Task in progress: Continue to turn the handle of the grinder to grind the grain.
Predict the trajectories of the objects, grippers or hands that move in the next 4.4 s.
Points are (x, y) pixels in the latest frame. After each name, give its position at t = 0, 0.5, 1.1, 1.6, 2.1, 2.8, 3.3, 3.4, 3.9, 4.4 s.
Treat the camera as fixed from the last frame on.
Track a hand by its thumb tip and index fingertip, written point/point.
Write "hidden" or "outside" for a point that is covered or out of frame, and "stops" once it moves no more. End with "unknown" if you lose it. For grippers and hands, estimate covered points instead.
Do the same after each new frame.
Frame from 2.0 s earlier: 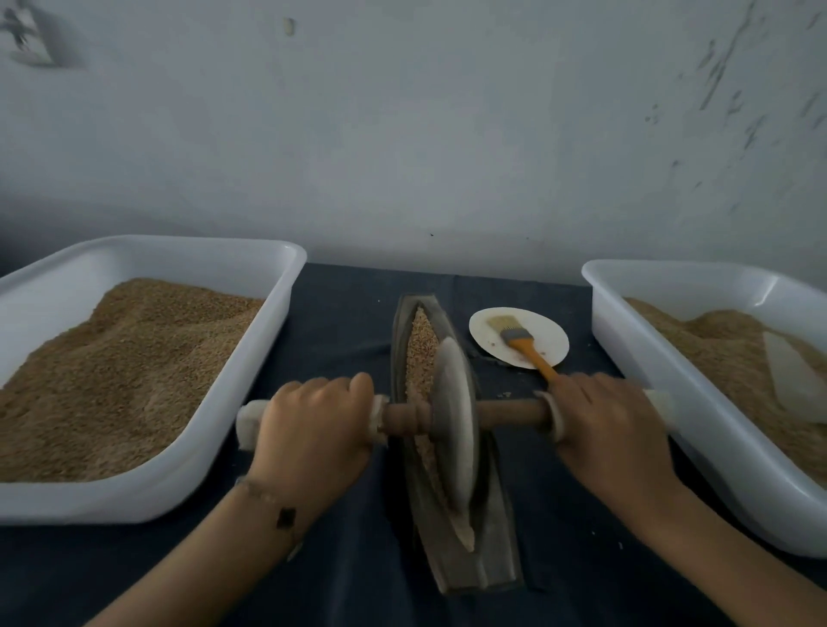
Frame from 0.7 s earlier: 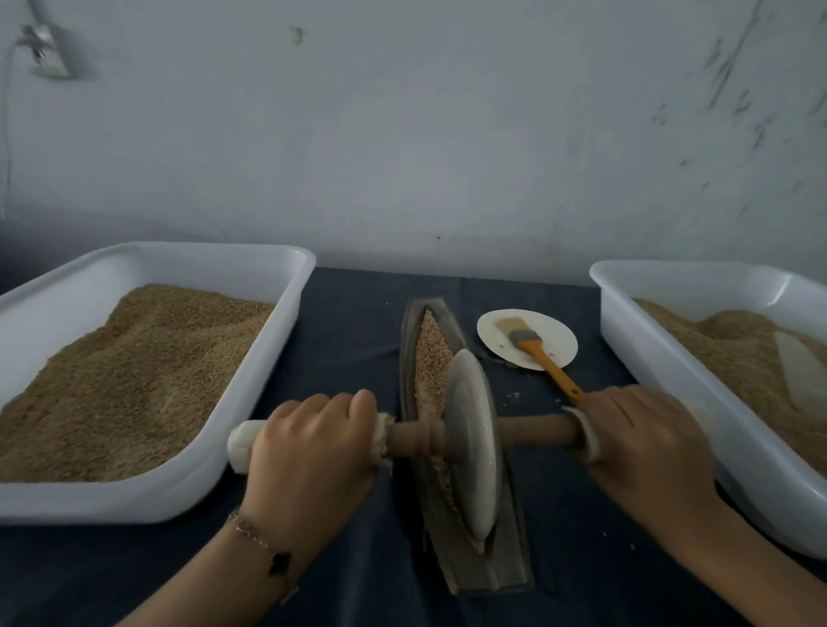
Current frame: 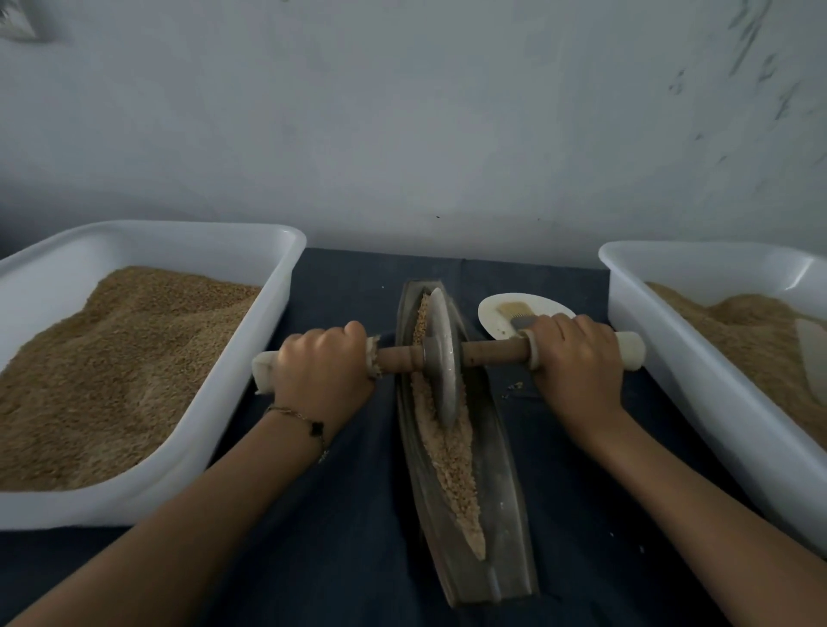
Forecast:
metal grinding wheel with wooden axle handles: (443, 356) (473, 424) (453, 354) (460, 384) (447, 385) (433, 342) (462, 410) (453, 388) (433, 325) (463, 430)
left hand: (349, 372)/(350, 367) (342, 445)/(338, 438) (373, 338)/(359, 340) (378, 394)/(368, 385) (358, 401)/(352, 396) (370, 342)/(354, 348) (348, 441)/(347, 428) (349, 420)/(348, 406) (366, 322)/(355, 325) (344, 459)/(343, 450)
right hand: (546, 337)/(548, 343) (578, 413)/(595, 420) (532, 368)/(520, 341) (538, 389)/(536, 370) (557, 399)/(555, 376) (538, 333)/(537, 328) (579, 403)/(588, 406) (563, 386)/(569, 382) (539, 325)/(535, 314) (600, 429)/(590, 413)

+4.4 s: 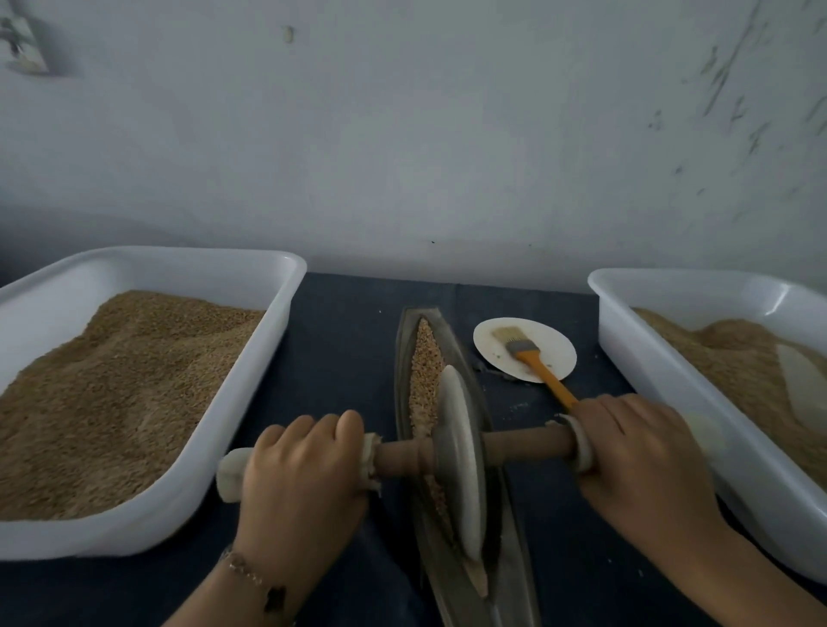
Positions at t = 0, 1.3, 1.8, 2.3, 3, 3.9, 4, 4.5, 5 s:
metal grinding wheel with wooden axle handles: (460, 454) (470, 446) (419, 349) (450, 440) (425, 351) (450, 407) (441, 378) (438, 353) (475, 458)
left hand: (343, 484)/(343, 475) (336, 450)/(342, 449) (357, 348)/(344, 352) (352, 462)/(339, 461) (373, 345)/(356, 360) (371, 439)/(365, 418) (375, 377)/(363, 378) (378, 343)/(363, 342) (346, 508)/(354, 475)
right hand: (592, 452)/(582, 437) (591, 463)/(588, 448) (525, 335)/(522, 330) (575, 440)/(567, 415) (492, 350)/(496, 334) (536, 411)/(539, 398) (519, 379)/(521, 366) (512, 358)/(514, 349) (596, 494)/(577, 459)

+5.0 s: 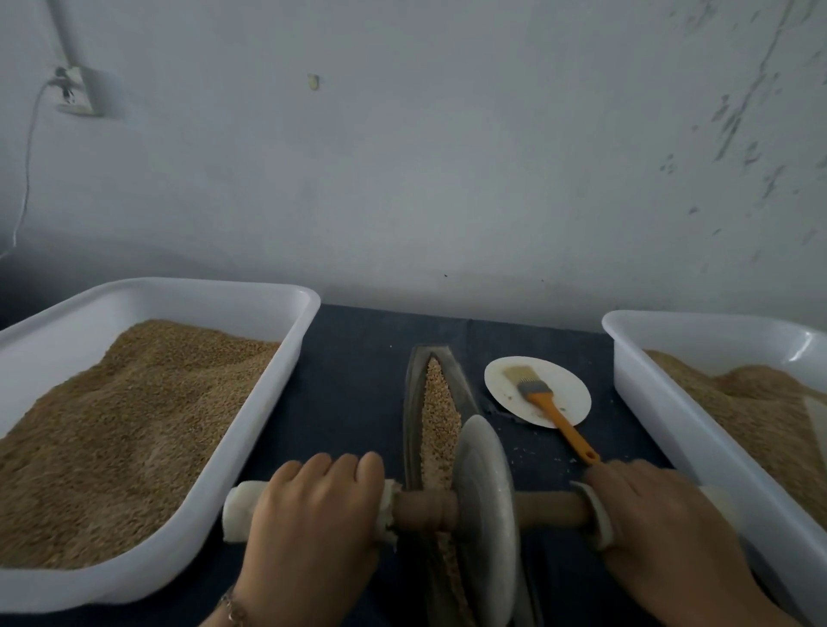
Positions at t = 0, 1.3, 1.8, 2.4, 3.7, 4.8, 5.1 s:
metal grinding wheel with wooden axle handles: (485, 512) (467, 472) (438, 401) (472, 467) (458, 486) (481, 504) (471, 460)
left hand: (350, 561)/(359, 527) (356, 518)/(350, 490) (371, 396)/(358, 402) (351, 486)/(357, 479) (369, 478)/(353, 482) (353, 551)/(354, 520) (378, 485)/(375, 459)
right hand: (614, 557)/(594, 518) (580, 497)/(571, 466) (534, 400)/(534, 387) (568, 479)/(571, 463) (593, 489)/(585, 473) (606, 519)/(596, 503) (566, 494)/(560, 468)

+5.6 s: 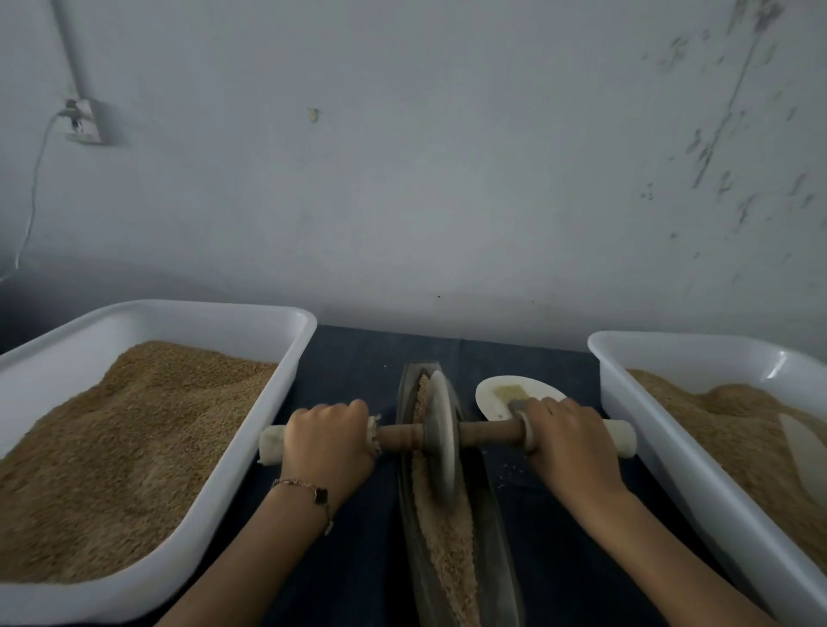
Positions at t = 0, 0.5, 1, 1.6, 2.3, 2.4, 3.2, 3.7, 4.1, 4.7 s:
metal grinding wheel with wooden axle handles: (442, 436) (473, 523) (435, 433) (468, 514) (437, 430) (433, 412) (479, 520) (439, 408) (438, 411) (452, 493)
left hand: (380, 427)/(362, 424) (371, 513)/(358, 509) (376, 430)/(357, 443) (351, 523)/(341, 524) (373, 424)/(357, 430) (370, 408)/(360, 414) (346, 567)/(354, 534) (376, 395)/(362, 401) (377, 407)/(361, 409) (367, 496)/(354, 497)
right hand: (533, 443)/(526, 430) (604, 546)/(597, 531) (525, 428)/(533, 423) (579, 495)/(595, 500) (533, 427)/(538, 421) (533, 413)/(529, 401) (611, 558)/(597, 534) (517, 410)/(516, 403) (522, 404)/(519, 401) (564, 498)/(555, 478)

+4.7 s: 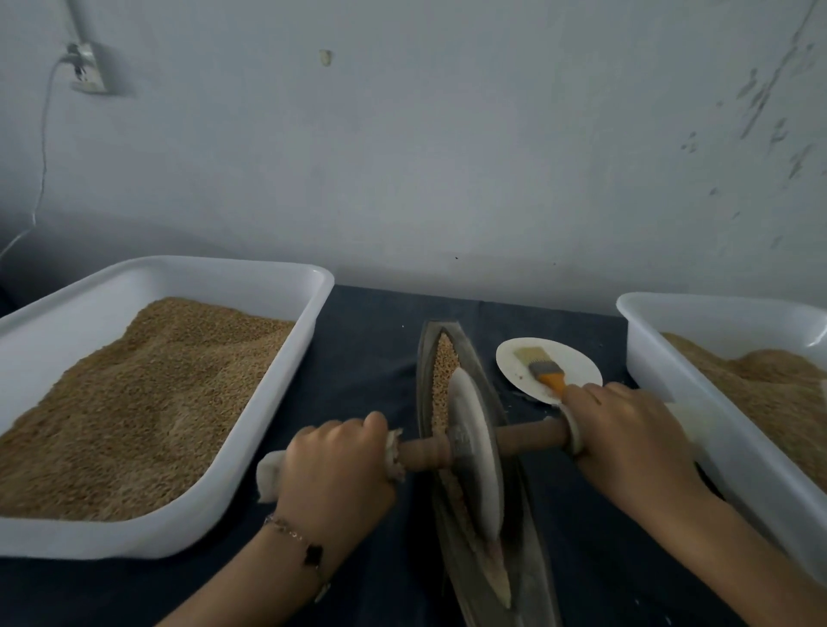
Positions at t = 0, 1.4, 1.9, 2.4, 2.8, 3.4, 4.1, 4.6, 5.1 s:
metal grinding wheel with wooden axle handles: (474, 447) (475, 435) (451, 346) (481, 452) (470, 419) (459, 368) (461, 399) (454, 361) (482, 439)
left hand: (389, 448)/(376, 448) (379, 461)/(375, 449) (383, 340)/(374, 344) (374, 494)/(372, 466) (383, 430)/(375, 420) (392, 358)/(379, 366) (385, 400)/(374, 404) (390, 355)/(378, 366) (390, 423)/(377, 432)
right hand: (587, 456)/(580, 436) (587, 439)/(591, 434) (531, 339)/(547, 339) (613, 472)/(603, 452) (582, 425)/(577, 409) (556, 360)/(554, 360) (560, 381)/(565, 383) (551, 352)/(555, 352) (619, 466)/(613, 456)

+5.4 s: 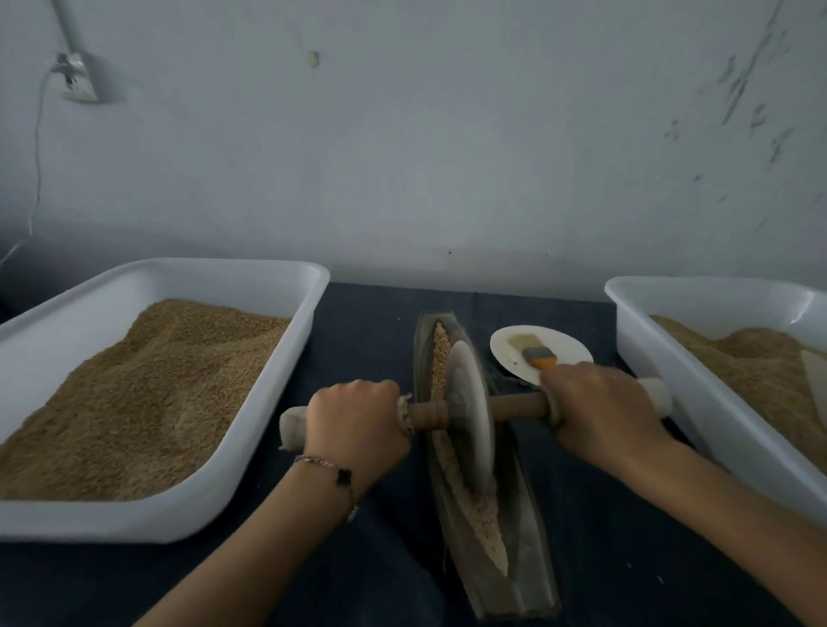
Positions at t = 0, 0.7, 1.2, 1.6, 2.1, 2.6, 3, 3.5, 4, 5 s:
metal grinding wheel with wooden axle handles: (469, 412) (458, 370) (477, 431) (452, 345) (469, 423) (468, 393) (445, 344) (484, 441) (455, 364) (479, 434)
left hand: (391, 409)/(381, 416) (406, 359)/(394, 365) (384, 492)/(386, 454) (395, 338)/(386, 345) (400, 453)/(391, 433) (403, 383)/(391, 383) (393, 341)/(382, 352) (393, 481)/(389, 448) (393, 366)/(384, 369) (391, 432)/(380, 429)
right hand: (547, 409)/(546, 399) (527, 373)/(525, 366) (558, 441)/(555, 421) (524, 340)/(521, 337) (555, 430)/(550, 412) (546, 407)/(542, 392) (524, 342)/(521, 334) (573, 463)/(569, 440) (514, 352)/(517, 350) (573, 455)/(565, 434)

